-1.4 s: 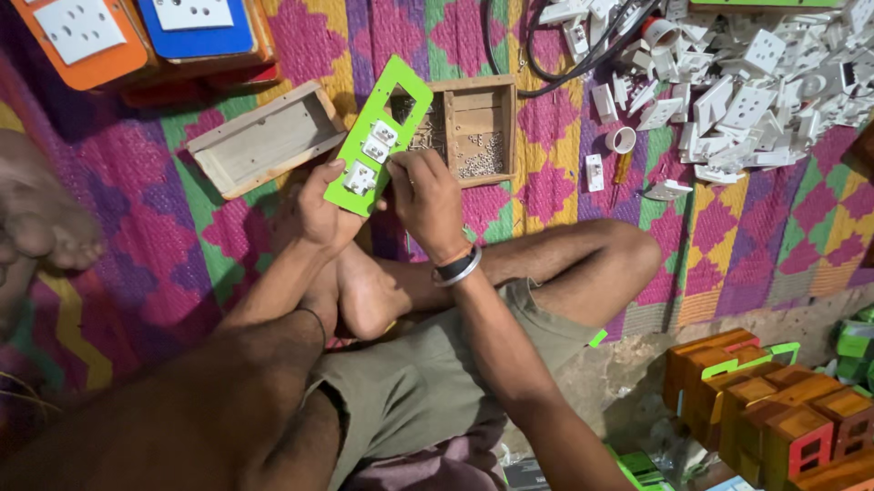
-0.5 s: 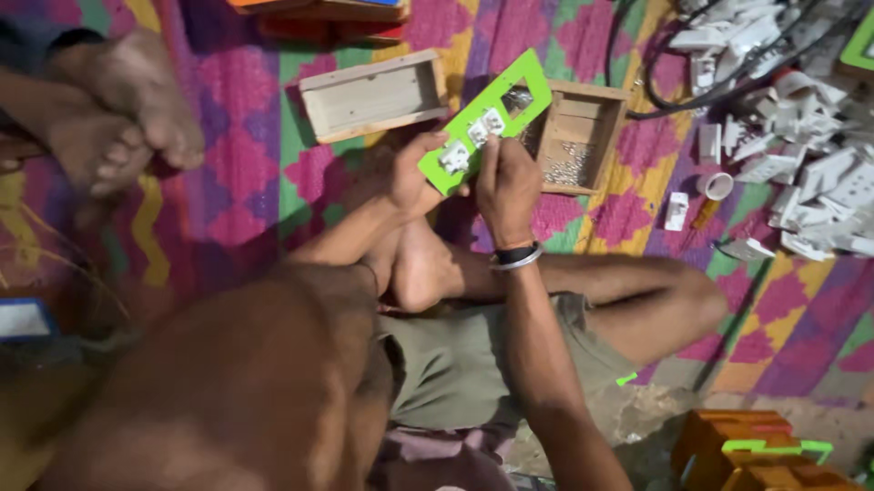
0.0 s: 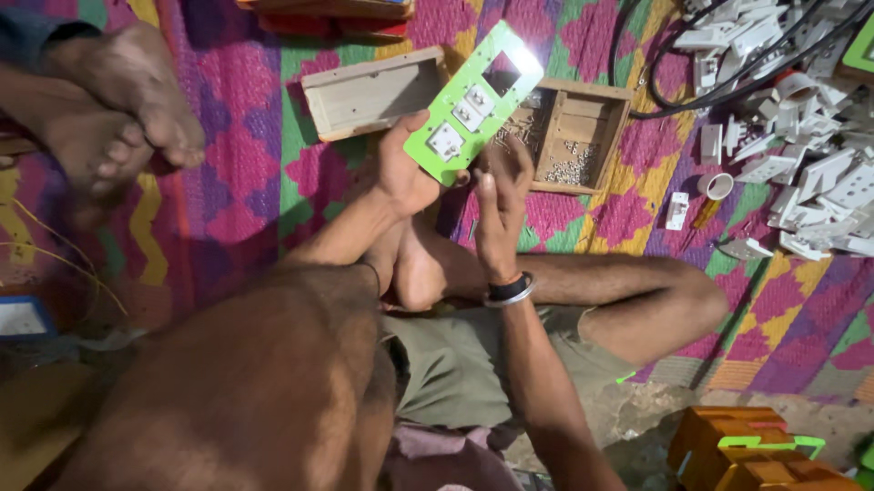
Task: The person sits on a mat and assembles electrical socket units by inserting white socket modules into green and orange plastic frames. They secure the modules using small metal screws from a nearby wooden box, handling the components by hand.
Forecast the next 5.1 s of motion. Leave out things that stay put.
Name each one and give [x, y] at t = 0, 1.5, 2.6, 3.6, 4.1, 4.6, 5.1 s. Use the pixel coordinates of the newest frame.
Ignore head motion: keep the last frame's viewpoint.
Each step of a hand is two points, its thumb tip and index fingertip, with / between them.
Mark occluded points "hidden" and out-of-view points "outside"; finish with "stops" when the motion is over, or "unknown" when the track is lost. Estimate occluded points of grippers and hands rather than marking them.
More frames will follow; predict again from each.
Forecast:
green switchboard faceplate: [474, 104] [494, 125] [500, 126] [504, 130] [505, 130] [499, 119] [504, 127]
left hand: [422, 111]/[465, 108] [451, 136]/[482, 116] [468, 140]/[497, 103] [472, 148]/[504, 110] [472, 151]/[502, 112] [457, 134]/[489, 104] [469, 142]/[488, 119]
right hand: [484, 176]/[483, 146] [567, 137]/[568, 137] [514, 117]/[517, 117] [524, 118]/[545, 118] [526, 120]/[552, 120] [592, 124]/[598, 113] [572, 122]/[578, 122]

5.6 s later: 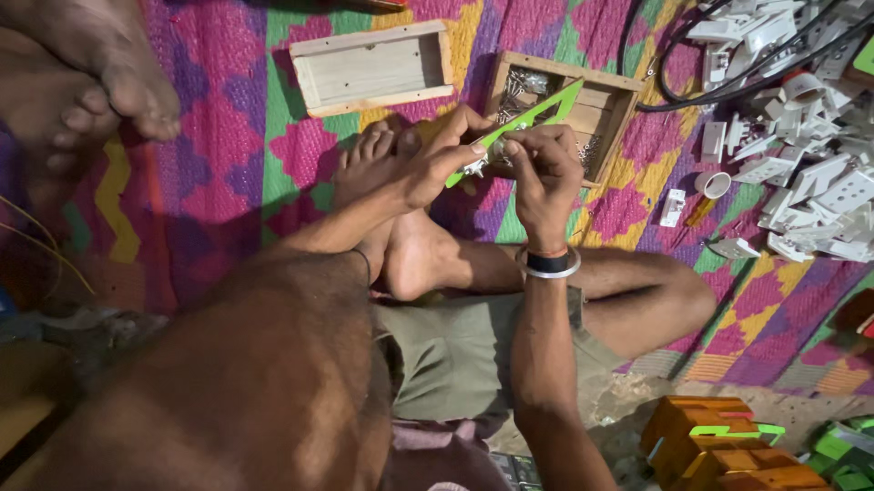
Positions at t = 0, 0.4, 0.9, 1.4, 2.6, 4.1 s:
green switchboard faceplate: [512, 132] [514, 132] [514, 130] [516, 132] [444, 121] [624, 193]
left hand: [480, 146]/[488, 136] [479, 149]/[486, 136] [479, 151]/[486, 139] [482, 151]/[490, 138] [422, 167]/[417, 71] [602, 168]/[636, 155]
right hand: [507, 143]/[509, 135] [508, 140]/[518, 135] [502, 141]/[511, 135] [524, 132]/[523, 137] [521, 128]/[519, 129] [207, 293]/[150, 274]

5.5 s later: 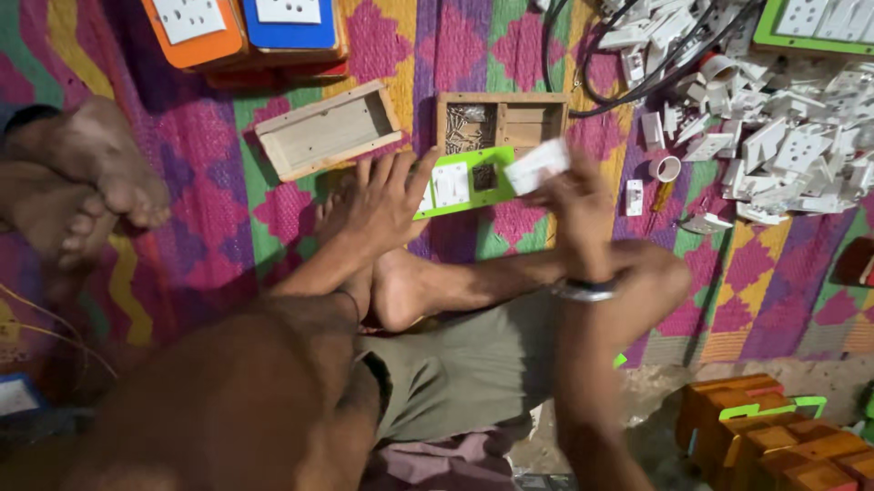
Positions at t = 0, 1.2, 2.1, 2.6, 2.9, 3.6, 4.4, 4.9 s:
green switchboard faceplate: [447, 185] [446, 166] [446, 153] [456, 166] [451, 160] [428, 135] [435, 144] [435, 139]
white socket module: [537, 166] [485, 156] [480, 141] [491, 156] [478, 150] [450, 119] [462, 132] [463, 125]
left hand: [427, 210]/[433, 148] [431, 196]/[422, 129] [428, 185]/[423, 111] [449, 198]/[431, 126] [450, 188]/[439, 121] [439, 165]/[405, 102] [435, 175]/[418, 107] [435, 168]/[417, 104]
right hand: [549, 176]/[565, 149] [266, 331]/[293, 320] [511, 175]/[509, 187] [532, 164]/[533, 155] [550, 155]/[553, 148] [472, 162]/[474, 159] [477, 151]/[477, 147] [470, 147]/[477, 147]

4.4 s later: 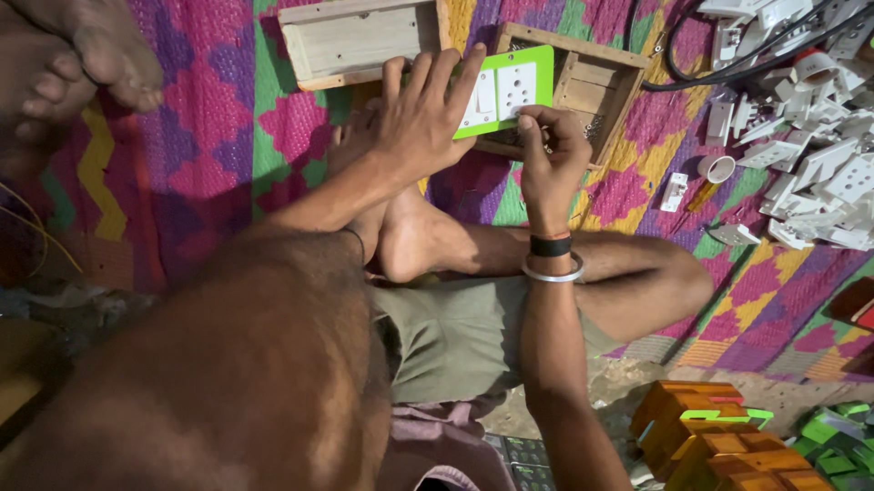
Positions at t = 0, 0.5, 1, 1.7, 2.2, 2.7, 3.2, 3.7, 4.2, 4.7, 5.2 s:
green switchboard faceplate: [481, 97] [482, 92] [469, 69] [487, 97] [499, 113] [503, 123] [495, 82] [474, 95] [483, 115] [480, 111] [475, 115]
white socket module: [516, 90] [519, 82] [500, 48] [521, 92] [529, 114] [536, 122] [523, 58] [503, 63] [518, 90] [512, 82] [509, 85]
left hand: [470, 133]/[475, 47] [471, 125]/[473, 43] [471, 108]/[449, 22] [474, 130]/[480, 47] [472, 133]/[501, 69] [483, 160]/[524, 92] [476, 134]/[497, 52] [453, 103]/[469, 47] [466, 119]/[492, 70] [457, 108]/[486, 70] [445, 104]/[494, 109]
right hand: [526, 116]/[527, 112] [522, 111]/[531, 113] [529, 106]/[533, 103] [550, 120]/[556, 110] [542, 104]/[549, 104] [569, 104]/[567, 91] [576, 124]/[584, 107] [563, 127]/[561, 128] [539, 107]/[532, 108] [530, 102]/[535, 102] [517, 102]/[532, 103]

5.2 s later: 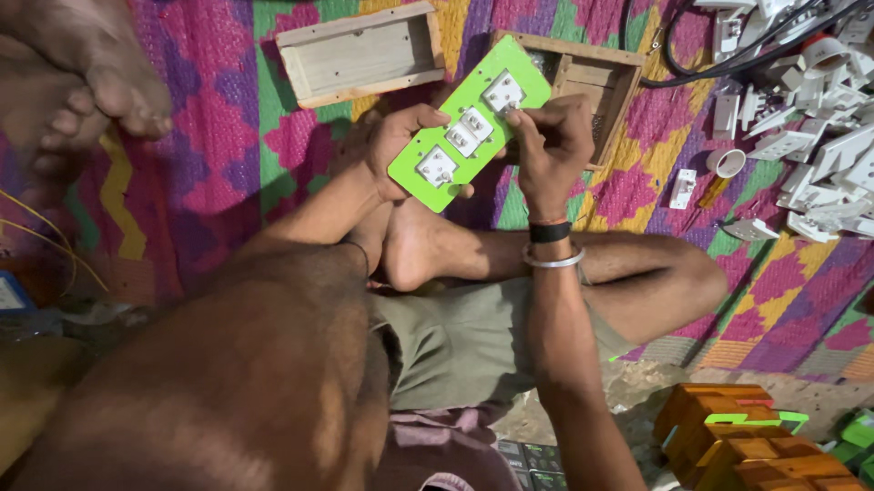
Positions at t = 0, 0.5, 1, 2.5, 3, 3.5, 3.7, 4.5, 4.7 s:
green switchboard faceplate: [470, 125] [463, 109] [467, 111] [484, 148] stops
white socket module: [503, 94] [491, 76] [495, 76] [519, 127] [514, 130] [513, 133] [512, 134] hidden hidden
left hand: [439, 116]/[489, 118] [429, 101]/[477, 98] [442, 104]/[488, 106] [502, 158]/[520, 103] [492, 150]/[517, 80] [491, 148]/[517, 82] [480, 156]/[507, 98] [495, 163]/[524, 94] [499, 167]/[528, 97]
right hand: [511, 110]/[526, 110] [495, 137]/[507, 98] [574, 108]/[583, 90] [532, 128]/[533, 120] [531, 117]/[540, 110] [517, 119]/[527, 115] [523, 118]/[533, 122] [520, 112]/[530, 117] [531, 108]/[542, 113]

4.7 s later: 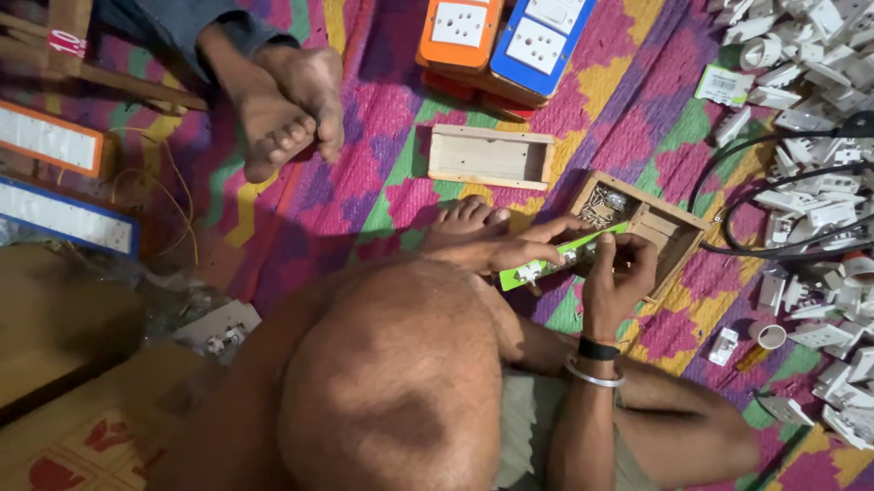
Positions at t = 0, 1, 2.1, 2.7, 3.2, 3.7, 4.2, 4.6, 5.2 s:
green switchboard faceplate: [564, 256] [557, 258] [556, 256] [561, 251] [561, 252] [562, 250] [563, 248] [560, 251] [600, 252]
white socket module: hidden [587, 252] hidden [595, 241] [592, 246] [592, 243] [590, 244] [588, 245] [626, 242]
left hand: [576, 271]/[613, 226] [551, 264]/[579, 232] [547, 266]/[580, 232] [551, 260]/[581, 223] [551, 264]/[585, 228] [552, 262]/[585, 227] [548, 263]/[585, 226] [549, 264]/[585, 228] [564, 272]/[613, 246]
right hand: [609, 236]/[617, 243] [610, 238]/[614, 245] [590, 245]/[599, 244] [621, 248]/[628, 242] [605, 249]/[606, 243] [605, 242]/[610, 239] [602, 237]/[607, 239] [609, 239]/[610, 243] [675, 267]/[675, 266]

